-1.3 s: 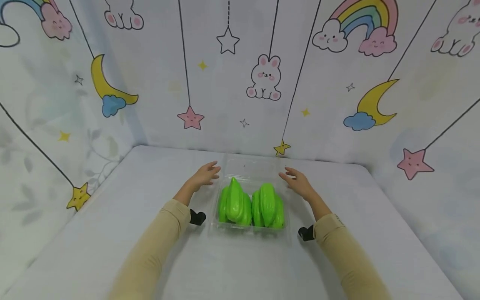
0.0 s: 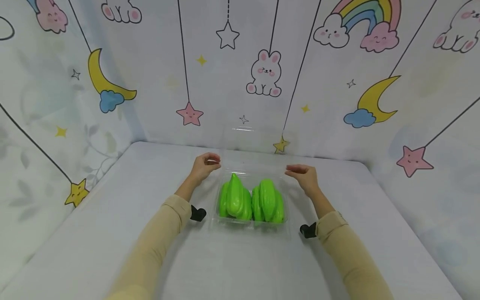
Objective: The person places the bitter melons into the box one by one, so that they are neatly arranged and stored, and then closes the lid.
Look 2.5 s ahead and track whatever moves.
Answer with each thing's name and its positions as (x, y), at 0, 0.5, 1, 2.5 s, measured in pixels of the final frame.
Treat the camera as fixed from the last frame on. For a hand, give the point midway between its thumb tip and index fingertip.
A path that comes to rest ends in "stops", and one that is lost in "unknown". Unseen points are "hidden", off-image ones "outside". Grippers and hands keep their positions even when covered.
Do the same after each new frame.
clear plastic box's hinged lid: (254, 152) (253, 183) (252, 193) (252, 197)
left hand: (221, 162) (219, 176) (218, 181) (215, 217)
right hand: (288, 170) (292, 183) (292, 188) (291, 226)

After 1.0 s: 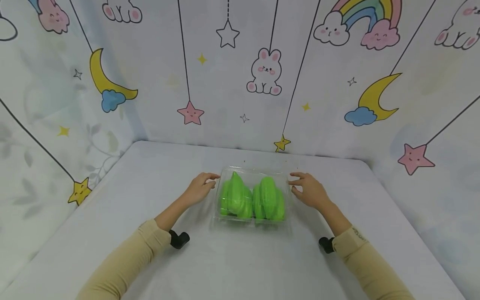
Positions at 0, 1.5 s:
left hand: (218, 180) (216, 215)
right hand: (292, 186) (291, 224)

